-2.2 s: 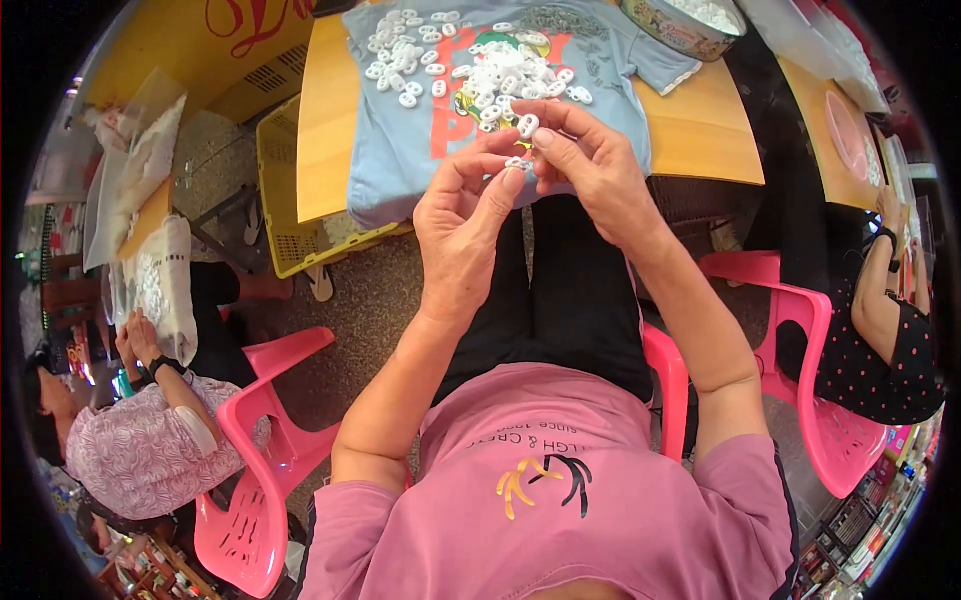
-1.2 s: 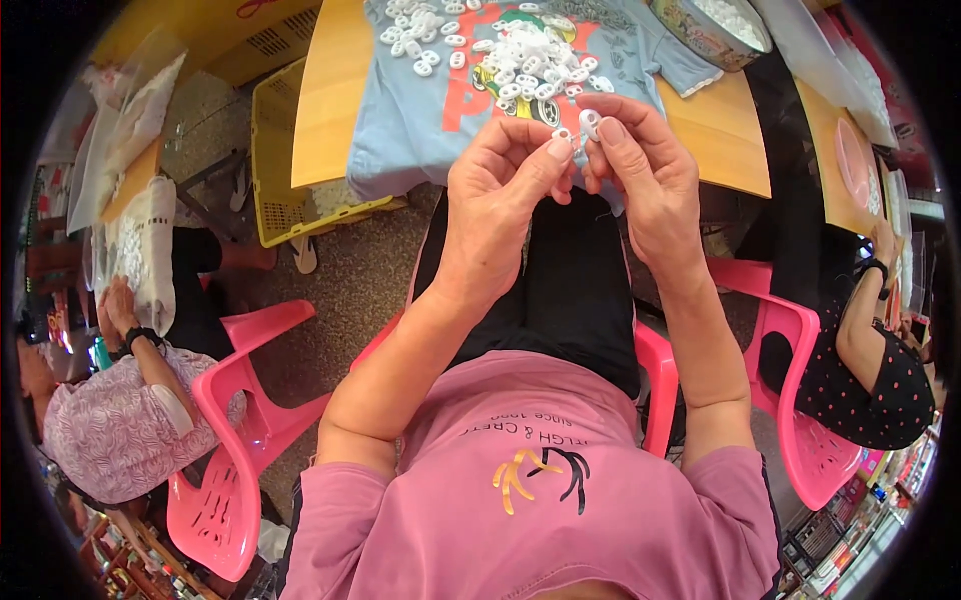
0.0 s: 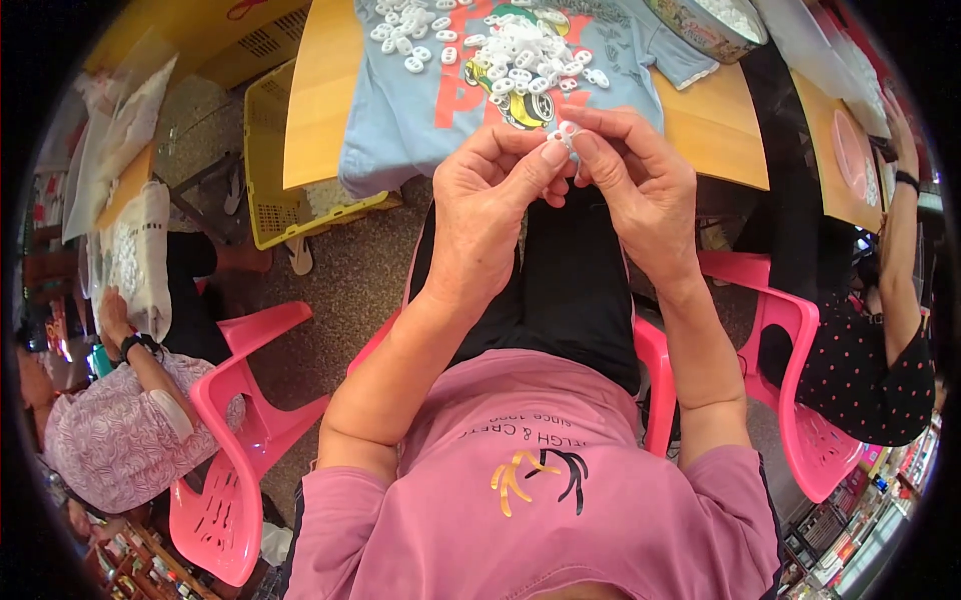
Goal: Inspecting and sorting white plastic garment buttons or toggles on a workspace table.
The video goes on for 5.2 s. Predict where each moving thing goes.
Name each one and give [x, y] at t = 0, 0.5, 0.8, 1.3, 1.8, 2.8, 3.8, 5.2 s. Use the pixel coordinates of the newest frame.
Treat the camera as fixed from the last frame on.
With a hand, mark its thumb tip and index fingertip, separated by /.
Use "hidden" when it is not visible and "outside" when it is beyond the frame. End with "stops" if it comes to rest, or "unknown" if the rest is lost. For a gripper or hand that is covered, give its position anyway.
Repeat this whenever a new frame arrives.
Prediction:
white oval toggle shell: [569, 133] [572, 140] [555, 176] [475, 131] hidden hidden hidden hidden
left hand: [557, 146]/[553, 144] [559, 158]/[560, 139] [545, 179]/[590, 156] [467, 133]/[509, 126] [240, 107]/[219, 103] [552, 107]/[553, 97] [592, 123]/[592, 101] [578, 114]/[577, 106]
right hand: [587, 138]/[570, 113] [592, 144]/[568, 103] [587, 176]/[569, 89] [502, 150]/[511, 76] [594, 96]/[589, 87] [583, 81]/[579, 71] [617, 122]/[608, 112] [617, 65]/[622, 58]

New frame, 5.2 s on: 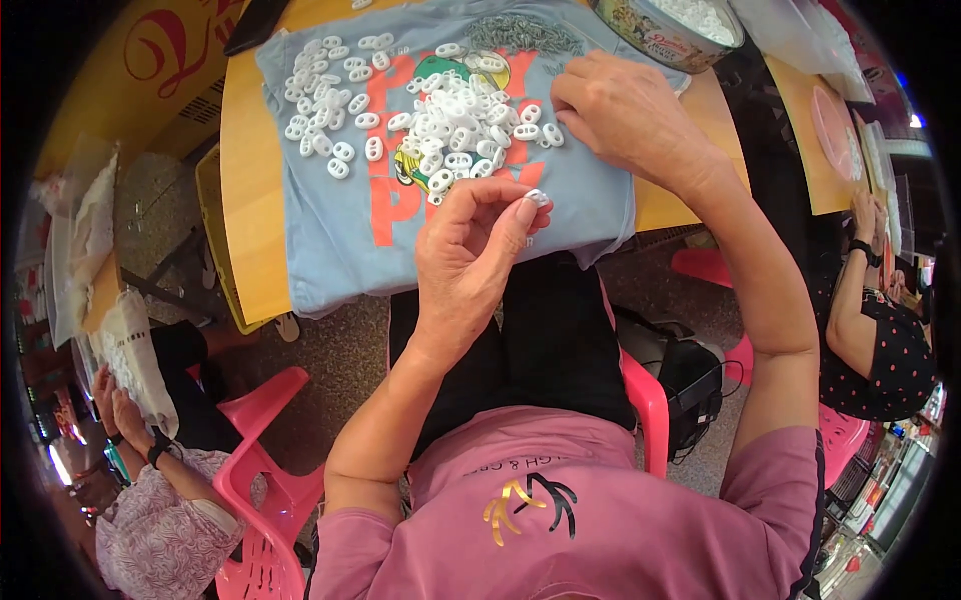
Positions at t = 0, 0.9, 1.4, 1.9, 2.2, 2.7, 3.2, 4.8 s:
white plastic toggle insert: [538, 198] [520, 179] [551, 219] [535, 225] [531, 227] [549, 285] [527, 263] [503, 229]
left hand: [530, 207]/[528, 191] [519, 189]/[515, 177] [550, 229]/[546, 210] [540, 239]/[530, 222] [523, 230]/[524, 220] [542, 288]/[540, 275] [525, 268]/[522, 257] [503, 238]/[502, 230]
right hand: [572, 108]/[576, 99] [575, 146]/[558, 133] [580, 196]/[558, 189] [562, 217]/[547, 207] [577, 217]/[550, 203] [564, 280]/[577, 267] [547, 262]/[562, 259] [569, 134]/[560, 124]

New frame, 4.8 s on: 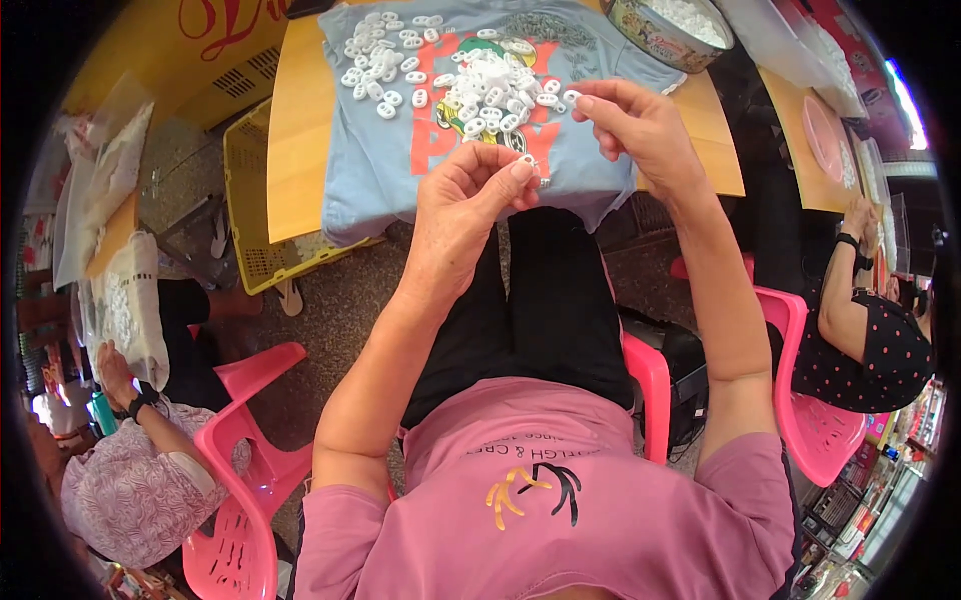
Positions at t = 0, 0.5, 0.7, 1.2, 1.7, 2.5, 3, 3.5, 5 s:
white plastic toggle insert: [527, 160] [544, 150] [543, 149] [542, 149] [540, 154] hidden hidden hidden hidden
white oval toggle shell: [572, 99] [569, 131] [567, 133] [560, 140] [550, 149] [532, 171] [470, 196] hidden hidden
left hand: [527, 165]/[525, 165] [546, 153]/[541, 148] [544, 152]/[539, 147] [543, 152]/[536, 149] [538, 154]/[535, 158] [515, 170]/[542, 158] [463, 203]/[510, 197] [229, 157]/[220, 148] [557, 170]/[555, 163]
right hand: [582, 102]/[575, 97] [595, 133]/[573, 131] [592, 137]/[568, 132] [571, 147]/[561, 127] [561, 164]/[554, 135] [561, 171]/[547, 120] [502, 210]/[500, 133] [581, 112]/[580, 103] [580, 162]/[571, 157]

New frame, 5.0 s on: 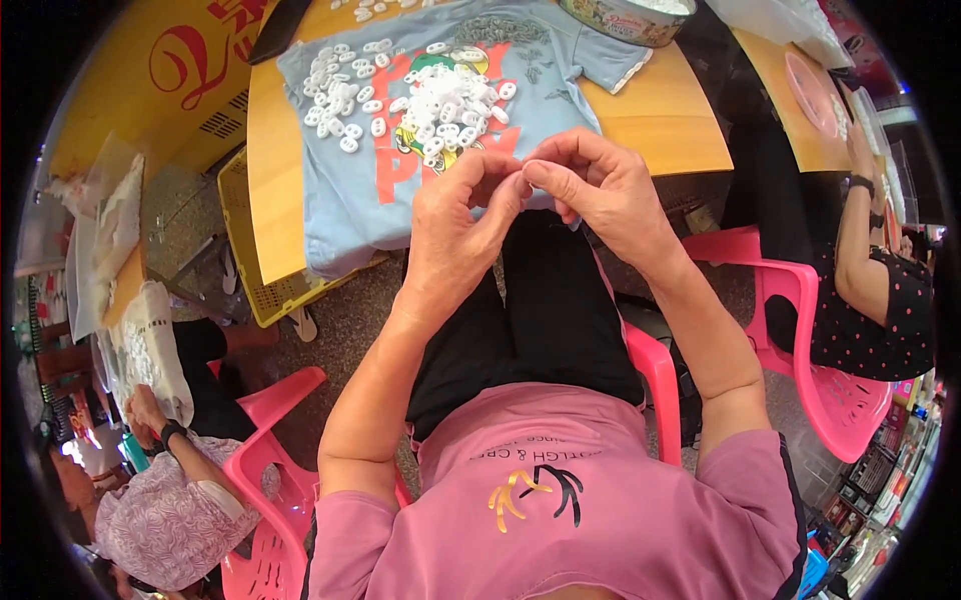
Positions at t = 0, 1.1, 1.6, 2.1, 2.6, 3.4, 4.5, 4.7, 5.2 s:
white plastic toggle insert: hidden [554, 176] [507, 151] [515, 164] [516, 165] [511, 153] [513, 128] [528, 139] [536, 154]
left hand: [520, 178]/[518, 170] [535, 184]/[538, 154] [501, 164]/[504, 143] [508, 174]/[511, 157] [507, 175]/[512, 157] [504, 158]/[506, 147] [513, 138]/[515, 125] [529, 148]/[529, 135] [539, 164]/[538, 153]
right hand: [539, 167]/[533, 162] [562, 166]/[548, 154] [566, 112]/[564, 103] [588, 106]/[592, 100] [583, 99]/[588, 93] [571, 119]/[561, 111] [558, 111]/[547, 96] [562, 125]/[545, 120] [570, 143]/[554, 139]

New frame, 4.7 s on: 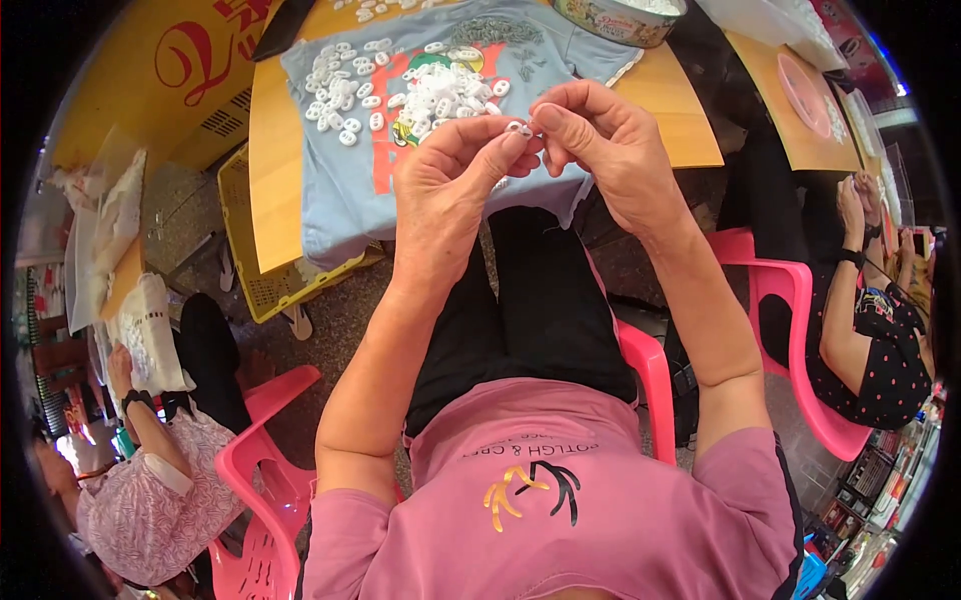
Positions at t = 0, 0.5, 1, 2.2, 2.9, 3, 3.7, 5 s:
white plastic toggle insert: [517, 129] [524, 142] [529, 150] [528, 159] [531, 201] [528, 198] [523, 194] [479, 167]
white oval toggle shell: [493, 110] [493, 110] [493, 110] [493, 110] [493, 110] [493, 110] [493, 110] [510, 131]
small metal spring: [535, 133] [538, 141] [542, 153] hidden hidden hidden hidden hidden
left hand: [517, 136]/[518, 126] [526, 150]/[526, 141] [530, 158]/[529, 148] [530, 163]/[531, 162] [532, 210]/[529, 208] [531, 206]/[528, 205] [524, 197]/[519, 195] [475, 174]/[475, 165]
right hand: [548, 114]/[533, 111] [556, 130]/[541, 128] [562, 134]/[545, 135] [548, 156]/[542, 151] [542, 199]/[553, 201] [541, 197]/[550, 200] [540, 194]/[549, 189] [525, 136]/[509, 116]

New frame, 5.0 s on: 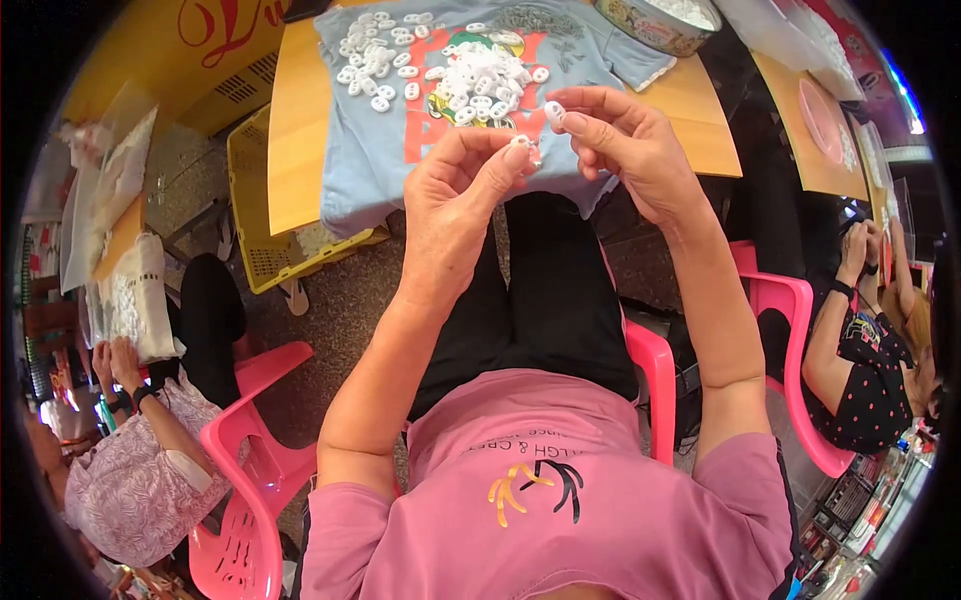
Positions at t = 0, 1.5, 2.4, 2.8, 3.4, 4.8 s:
white plastic toggle insert: [522, 144] [542, 146] [535, 148] [536, 149] hidden hidden
white oval toggle shell: [554, 114] [571, 134] [556, 136] [549, 141] [527, 174] hidden
left hand: [520, 150]/[518, 142] [548, 150]/[540, 153] [538, 154]/[532, 152] [536, 154]/[531, 155] [526, 180]/[541, 153] [229, 185]/[207, 184]
right hand: [569, 120]/[552, 101] [586, 145]/[564, 117] [570, 150]/[554, 124] [560, 153]/[546, 132] [551, 175]/[536, 116] [601, 86]/[603, 80]

